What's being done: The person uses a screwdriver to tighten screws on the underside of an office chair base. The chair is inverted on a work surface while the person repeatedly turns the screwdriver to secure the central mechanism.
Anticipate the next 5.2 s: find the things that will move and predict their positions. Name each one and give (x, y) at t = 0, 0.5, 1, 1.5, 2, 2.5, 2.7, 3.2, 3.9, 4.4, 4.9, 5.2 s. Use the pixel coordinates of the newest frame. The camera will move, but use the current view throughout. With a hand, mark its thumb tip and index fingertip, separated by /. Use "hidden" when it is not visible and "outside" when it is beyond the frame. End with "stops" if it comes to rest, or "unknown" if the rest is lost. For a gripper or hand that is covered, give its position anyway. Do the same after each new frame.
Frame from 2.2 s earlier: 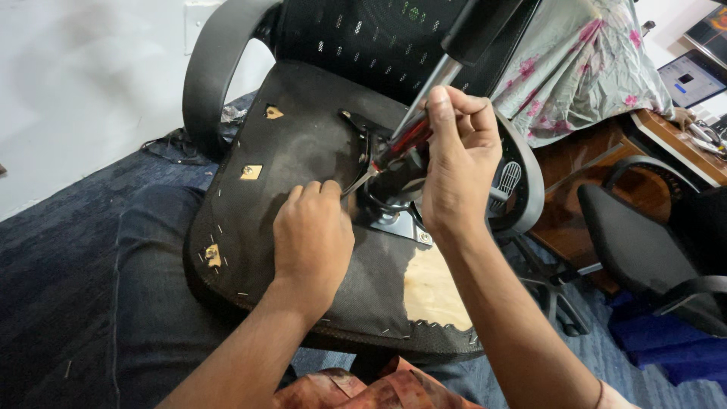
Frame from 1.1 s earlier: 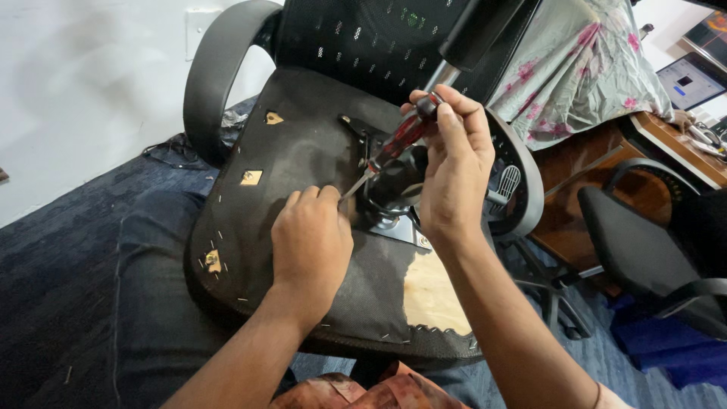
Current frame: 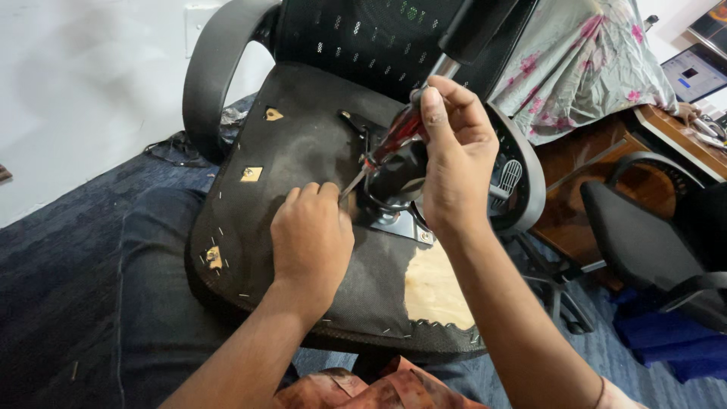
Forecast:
right hand: (433, 96)/(432, 86) (439, 99)/(435, 89) (446, 105)/(440, 96) (443, 98)/(442, 97) (440, 94)/(440, 90) (436, 93)/(441, 89) (445, 102)/(443, 88) (450, 101)/(443, 90) (430, 101)/(437, 92) (444, 103)/(442, 93) (434, 99)/(438, 89) (437, 100)/(436, 93)

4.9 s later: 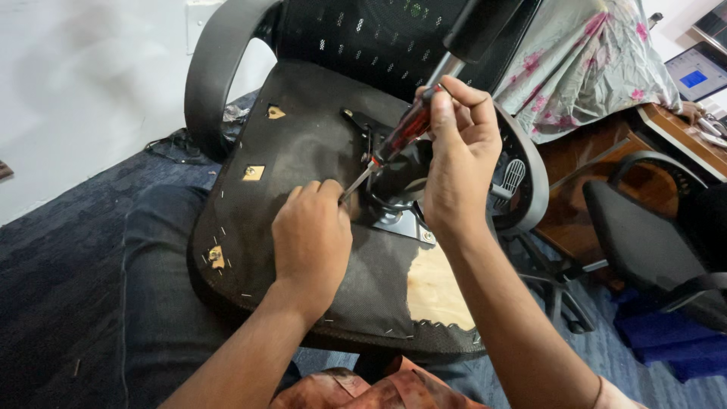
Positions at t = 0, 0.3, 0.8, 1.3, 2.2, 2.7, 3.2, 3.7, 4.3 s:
left hand: (340, 203)/(338, 199) (341, 208)/(340, 199) (339, 202)/(340, 193) (343, 205)/(341, 198) (339, 208)/(343, 202) (340, 207)/(339, 181) (337, 202)/(335, 193) (340, 199)/(336, 212) (338, 204)/(337, 212)
right hand: (439, 97)/(442, 87) (442, 97)/(441, 90) (445, 101)/(451, 96) (440, 95)/(448, 99) (449, 95)/(446, 104) (441, 98)/(443, 101) (433, 96)/(447, 98) (439, 94)/(439, 89) (433, 96)/(441, 88)

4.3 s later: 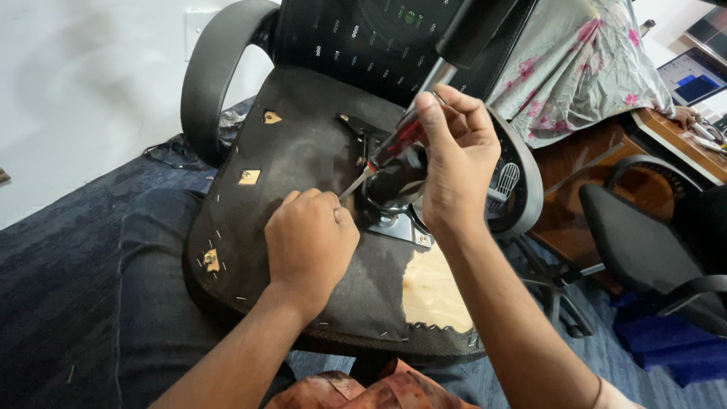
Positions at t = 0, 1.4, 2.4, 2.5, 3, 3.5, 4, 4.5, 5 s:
right hand: (429, 101)/(437, 92) (438, 102)/(437, 101) (434, 93)/(435, 101) (439, 100)/(435, 101) (443, 101)/(439, 100) (437, 102)/(440, 104) (434, 102)/(439, 104) (445, 102)/(441, 109) (443, 106)/(442, 108)

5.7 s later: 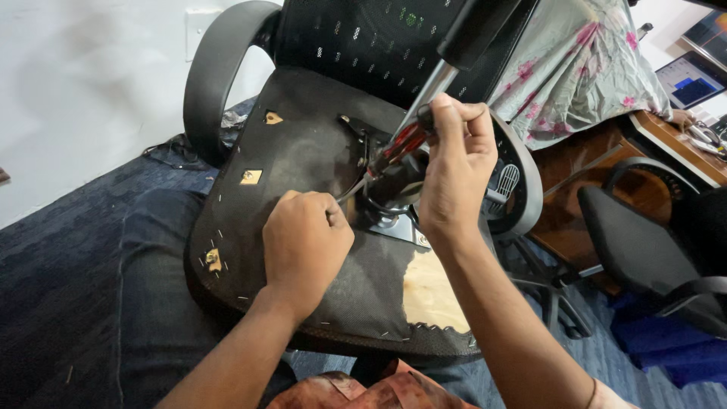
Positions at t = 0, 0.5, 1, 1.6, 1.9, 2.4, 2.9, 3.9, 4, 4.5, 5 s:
left hand: (330, 212)/(335, 218) (331, 209)/(335, 218) (332, 209)/(335, 217) (333, 208)/(337, 217) (330, 211)/(337, 222) (330, 213)/(337, 221) (342, 217)/(338, 213) (336, 211)/(341, 205) stops

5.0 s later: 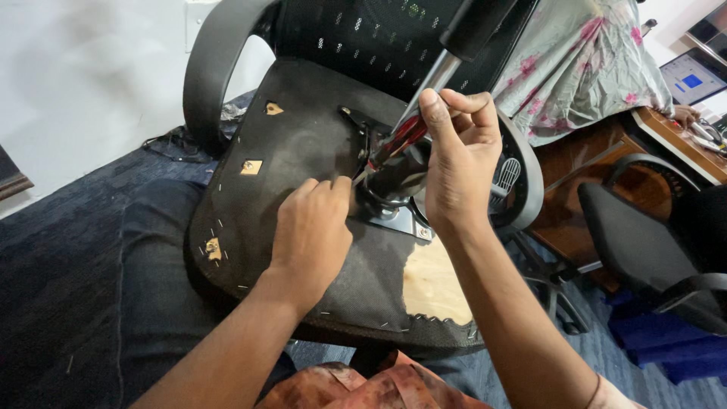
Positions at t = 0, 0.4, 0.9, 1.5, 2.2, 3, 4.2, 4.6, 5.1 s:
right hand: (434, 98)/(443, 103) (435, 94)/(443, 99) (434, 96)/(437, 94) (428, 98)/(437, 93) (437, 109)/(436, 99) (420, 102)/(433, 98) (432, 107)/(439, 99) (420, 104)/(442, 103) (434, 107)/(437, 92)

